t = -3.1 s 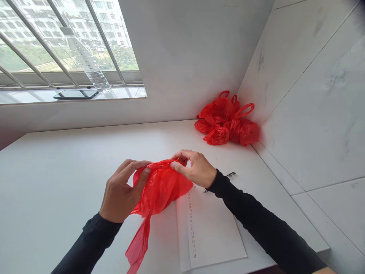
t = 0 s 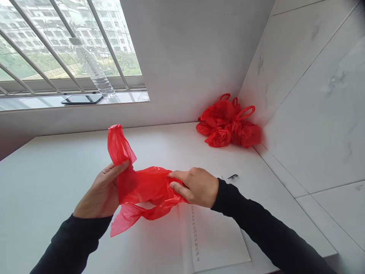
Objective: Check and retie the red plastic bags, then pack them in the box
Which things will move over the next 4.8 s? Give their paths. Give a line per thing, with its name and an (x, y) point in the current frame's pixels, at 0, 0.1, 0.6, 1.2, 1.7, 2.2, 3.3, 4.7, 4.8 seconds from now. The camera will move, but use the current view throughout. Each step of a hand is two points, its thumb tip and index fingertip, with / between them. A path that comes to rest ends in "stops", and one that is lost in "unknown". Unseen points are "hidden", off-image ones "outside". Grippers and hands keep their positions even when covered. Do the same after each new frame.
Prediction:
red plastic bag with a long torn handle: (151, 189) (152, 189) (156, 191) (155, 199) (154, 200) (154, 202) (156, 189) (155, 208) (157, 211)
left hand: (132, 164)/(129, 166) (136, 165)/(132, 168) (125, 165)/(129, 168) (127, 173)/(126, 178) (134, 168)/(134, 173) (134, 169)/(135, 175) (98, 162)/(115, 157) (153, 178)/(155, 197) (158, 180)/(157, 200)
right hand: (173, 186)/(169, 180) (174, 186)/(170, 176) (166, 202)/(160, 191) (173, 199)/(169, 194) (170, 194)/(170, 186) (156, 210)/(148, 202) (185, 155)/(182, 163) (167, 183)/(158, 170) (167, 178)/(162, 167)

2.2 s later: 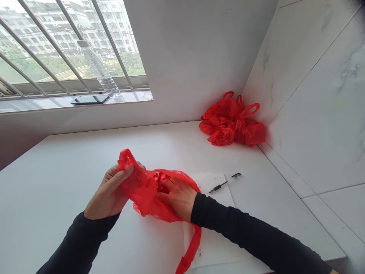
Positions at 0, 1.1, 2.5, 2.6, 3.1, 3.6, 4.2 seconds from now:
red plastic bag with a long torn handle: (157, 198) (159, 186) (158, 204) (160, 206) (152, 201) (164, 204) (163, 200)
left hand: (138, 166)/(139, 172) (105, 160)/(120, 155) (156, 175)/(158, 193) (161, 177)/(160, 197) (157, 182)/(154, 182) (154, 183)/(162, 179) (149, 170)/(156, 156)
right hand: (159, 206)/(152, 198) (186, 153)/(184, 161) (169, 180)/(161, 168) (169, 175)/(165, 165) (158, 208)/(151, 184) (163, 181)/(158, 169) (171, 167)/(176, 169)

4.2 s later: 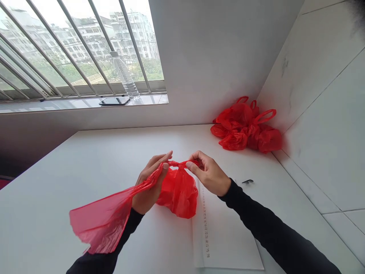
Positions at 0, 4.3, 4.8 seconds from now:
red plastic bag with loop handles: (233, 140) (225, 147) (200, 169)
right hand: (186, 164)/(190, 167) (228, 140)/(229, 141) (201, 150)/(202, 151)

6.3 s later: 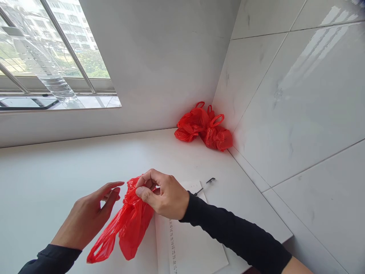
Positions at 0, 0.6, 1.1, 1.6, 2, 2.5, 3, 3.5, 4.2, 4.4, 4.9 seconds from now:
red plastic bag with loop handles: (135, 219) (135, 219) (134, 224) (137, 217) (139, 217) (140, 218) (135, 218) (133, 206) (127, 211) (136, 201) (137, 216)
left hand: (117, 192)/(123, 186) (133, 198)/(132, 199) (128, 205)/(134, 192) (122, 202)/(134, 194) (113, 191)/(119, 181) (134, 203)/(136, 203) (125, 200)/(128, 190) (110, 190)/(109, 185) (108, 192)/(110, 190) (128, 199)/(124, 180) (114, 198)/(116, 189)
right hand: (137, 194)/(137, 192) (139, 192)/(140, 192) (135, 204)/(137, 206) (148, 181)/(145, 180) (152, 186)/(150, 188) (156, 181)/(156, 184) (147, 192)/(144, 184) (162, 179)/(159, 171) (143, 195)/(129, 185) (139, 216)/(122, 217) (153, 206)/(145, 200)

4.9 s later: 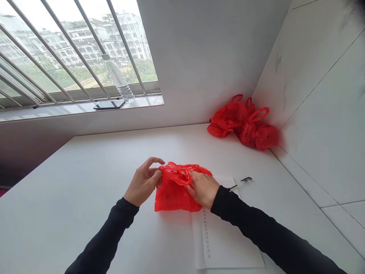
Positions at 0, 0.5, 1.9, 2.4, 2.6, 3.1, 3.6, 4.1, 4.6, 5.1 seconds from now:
red plastic bag with loop handles: (178, 190) (179, 189) (181, 188) (180, 189) (179, 190) (179, 192) (180, 190) (183, 186) (186, 183) (187, 183)
left hand: (164, 172)/(164, 166) (159, 159)/(159, 163) (159, 178)/(161, 171) (152, 182)/(158, 179) (152, 183)/(158, 181) (157, 176)/(158, 183) (152, 171)/(147, 183) (155, 167)/(156, 176) (151, 162)/(157, 157) (149, 172)/(152, 152)
right hand: (189, 186)/(183, 180) (191, 184)/(179, 181) (189, 183)/(184, 179) (190, 184)/(183, 180) (191, 185)/(180, 176) (185, 190)/(173, 179) (182, 204)/(171, 197) (185, 204)/(170, 187) (202, 159)/(203, 139) (194, 163)/(192, 165)

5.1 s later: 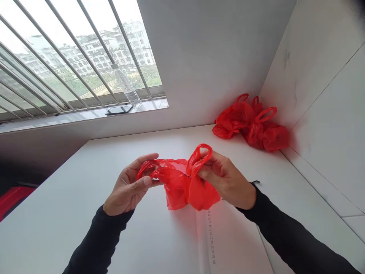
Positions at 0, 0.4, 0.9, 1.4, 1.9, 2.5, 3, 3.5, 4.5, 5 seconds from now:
red plastic bag with loop handles: (188, 186) (180, 205) (177, 203) (172, 219) (172, 217) (178, 216) (182, 216) (177, 201) (171, 196) (165, 193)
left hand: (151, 175)/(155, 155) (167, 194)/(174, 163) (132, 165)/(142, 175) (178, 189)/(180, 207) (163, 171)/(178, 172) (174, 191)/(172, 184) (170, 186)/(180, 178) (150, 161)/(158, 170) (171, 173)/(169, 169) (148, 161)/(156, 165)
right hand: (195, 167)/(193, 168) (175, 193)/(176, 199) (207, 164)/(201, 169) (187, 188)/(173, 170) (186, 198)/(181, 197) (186, 198)/(175, 173) (177, 189)/(177, 187) (188, 179)/(184, 175) (175, 214)/(171, 188) (181, 206)/(172, 185)

